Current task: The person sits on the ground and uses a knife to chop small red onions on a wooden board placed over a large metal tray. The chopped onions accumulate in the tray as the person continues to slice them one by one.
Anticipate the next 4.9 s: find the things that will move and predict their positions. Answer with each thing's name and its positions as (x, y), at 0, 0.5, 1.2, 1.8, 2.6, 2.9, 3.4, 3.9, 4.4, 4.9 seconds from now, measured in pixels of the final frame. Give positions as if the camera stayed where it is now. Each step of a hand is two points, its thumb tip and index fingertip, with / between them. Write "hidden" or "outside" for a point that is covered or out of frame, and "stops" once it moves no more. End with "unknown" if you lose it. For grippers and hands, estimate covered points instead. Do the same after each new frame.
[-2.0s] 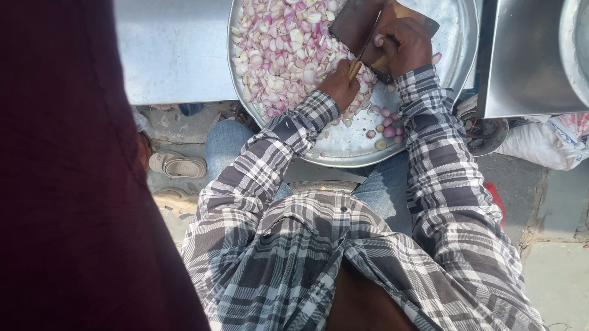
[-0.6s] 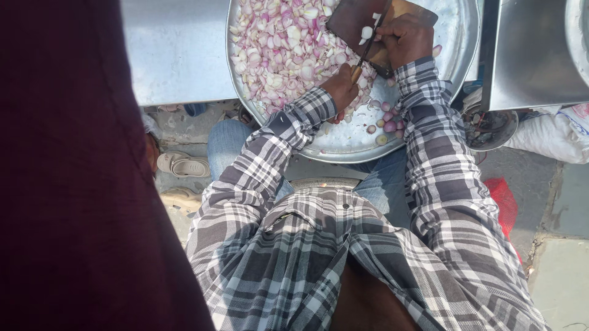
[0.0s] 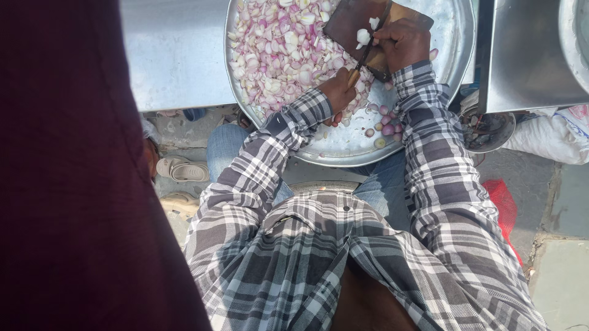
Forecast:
wooden-handled knife: (366, 50) (356, 41) (366, 52) (368, 44) (322, 72) (326, 74) (333, 67) (357, 50) (367, 35) (364, 45)
small peeled red onion: hidden hidden hidden hidden (426, 83) (411, 84) (403, 38) (385, 31) (378, 33) (376, 32)
left hand: (354, 90)/(348, 82) (347, 80)/(338, 70) (355, 88)/(347, 80) (357, 86)/(350, 79) (320, 104)/(310, 95) (323, 107)/(312, 96) (327, 106)/(317, 96) (349, 90)/(339, 80) (359, 71)/(349, 61) (347, 86)/(341, 76)
right hand: (383, 36)/(378, 33) (382, 39)/(377, 39) (385, 38)/(380, 36) (387, 36)/(382, 33) (447, 60)/(443, 53) (410, 92)/(413, 82) (404, 45)/(404, 40) (389, 35)/(388, 27) (387, 32)/(385, 26) (387, 33)/(379, 28)

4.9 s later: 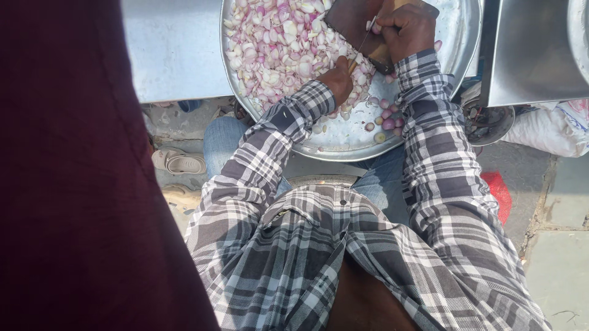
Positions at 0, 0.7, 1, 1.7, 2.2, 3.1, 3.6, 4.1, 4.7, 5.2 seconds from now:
wooden-handled knife: (364, 41) (365, 48) (366, 48) (362, 41) (364, 43) (347, 46) (325, 72) (345, 73) (356, 61) (365, 53)
small peeled red onion: (413, 88) (413, 88) (413, 88) (413, 88) (413, 88) (413, 88) (413, 88) (439, 86) (426, 18) (409, 34)
left hand: (346, 83)/(340, 72) (351, 87)/(345, 77) (353, 87)/(346, 77) (350, 80)/(342, 74) (349, 87)/(341, 78) (341, 83)/(330, 71) (320, 108)/(309, 100) (333, 113)/(323, 103) (345, 106)/(337, 98) (353, 95)/(344, 86)
right hand: (387, 29)/(379, 24) (387, 32)/(380, 28) (385, 31)/(381, 27) (386, 33)/(379, 31) (384, 34)/(379, 34) (386, 34)/(384, 31) (451, 62)/(449, 55) (425, 91)/(429, 85) (397, 33)/(395, 18) (385, 39)/(386, 35)

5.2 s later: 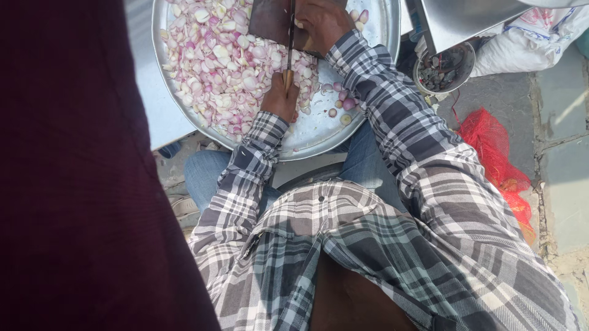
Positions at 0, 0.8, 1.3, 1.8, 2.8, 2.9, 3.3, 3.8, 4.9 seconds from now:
wooden-handled knife: (291, 44) (300, 42) (301, 49) (296, 53) (314, 45) (316, 46) (306, 39) (308, 38) (307, 49)
small peeled red onion: (299, 23) (302, 34) (306, 34) (295, 35) (317, 25) (317, 24) (315, 27) (314, 28) (314, 33)
left hand: (296, 88)/(285, 83) (301, 92)/(291, 88) (303, 95)/(295, 90) (298, 98)/(291, 93) (318, 88)/(312, 84) (319, 87)/(312, 84) (309, 81)/(297, 76) (308, 81)/(297, 73) (311, 84)/(303, 79)
right hand: (301, 24)/(300, 21) (305, 39)/(303, 36) (308, 39)/(307, 34) (298, 36)/(295, 35) (322, 22)/(317, 18) (322, 22)/(317, 18) (321, 26)/(320, 25) stops

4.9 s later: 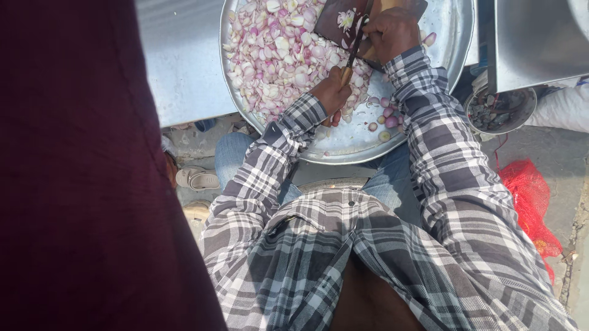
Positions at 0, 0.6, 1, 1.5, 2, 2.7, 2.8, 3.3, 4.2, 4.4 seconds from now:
wooden-handled knife: (355, 48) (357, 43) (362, 40) (347, 54) (297, 56) (320, 58) (317, 55) (330, 39) (336, 35) (340, 35)
small peeled red onion: hidden hidden hidden hidden (382, 85) (388, 61) (398, 45) (341, 5) (348, 24) (348, 25)
left hand: (351, 83)/(344, 77) (351, 89)/(343, 85) (350, 88)/(341, 84) (344, 94)/(337, 91) (302, 90)/(292, 84) (316, 100)/(308, 93) (316, 98)/(307, 93) (326, 84)/(318, 79) (331, 75)/(322, 69) (333, 74)/(322, 65)
right hand: (374, 29)/(369, 27) (366, 36)/(363, 32) (367, 51)/(367, 38) (359, 37)/(358, 35) (456, 31)/(461, 40) (387, 65)/(388, 55) (395, 52)/(395, 41) (348, 31)/(346, 11) (351, 31)/(349, 22) (350, 25)/(350, 21)

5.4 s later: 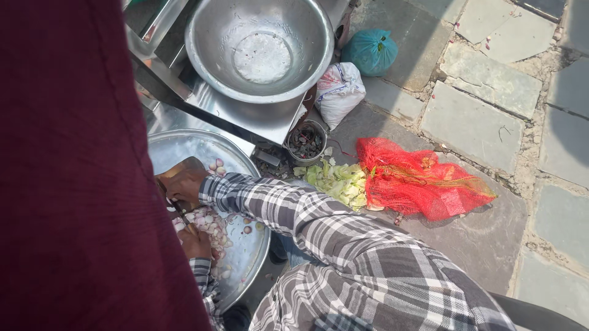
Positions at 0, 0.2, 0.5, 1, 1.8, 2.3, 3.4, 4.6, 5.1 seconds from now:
wooden-handled knife: (181, 215) (184, 219) (187, 225) (193, 234) (165, 204) (167, 200) (167, 197) (166, 194) (163, 219)
left hand: (203, 233)/(192, 235) (203, 232)/(194, 235) (206, 233)/(198, 236) (214, 230)/(206, 232) (188, 224)/(179, 226) (193, 222)/(183, 221) (193, 216)/(189, 215) (193, 210)/(188, 210) (194, 234)/(182, 238)
right hand: (173, 200)/(170, 200) (169, 198)/(163, 197) (179, 196)/(170, 194) (180, 202)/(166, 198) (161, 189)/(156, 192) (159, 185)/(155, 188) (161, 183)/(157, 186) (159, 182)/(155, 185) (162, 166)/(162, 166)

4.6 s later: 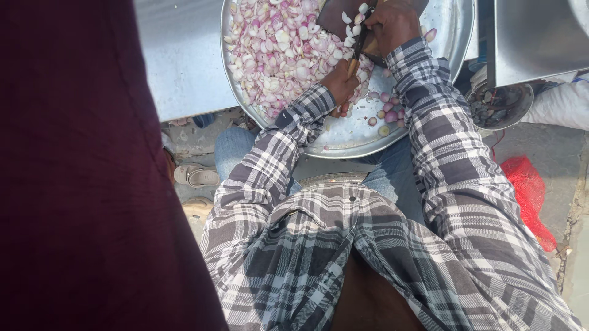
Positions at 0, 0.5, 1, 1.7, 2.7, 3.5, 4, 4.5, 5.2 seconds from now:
wooden-handled knife: (362, 40) (322, 52) (314, 71) (330, 61) (355, 39) (350, 47) (353, 48) (353, 45) (352, 39)
small peeled red onion: hidden hidden hidden (392, 50) (365, 26) (360, 30) (362, 27) stops
left hand: (358, 80)/(351, 73) (322, 92)/(310, 83) (316, 101)/(305, 92) (324, 104)/(313, 94) (350, 78)/(338, 72) (341, 86)/(334, 75) (342, 88)/(334, 81) (345, 91)/(339, 82) (345, 85)/(341, 75)
right hand: (374, 24)/(371, 22) (389, 14)/(387, 13) unknown

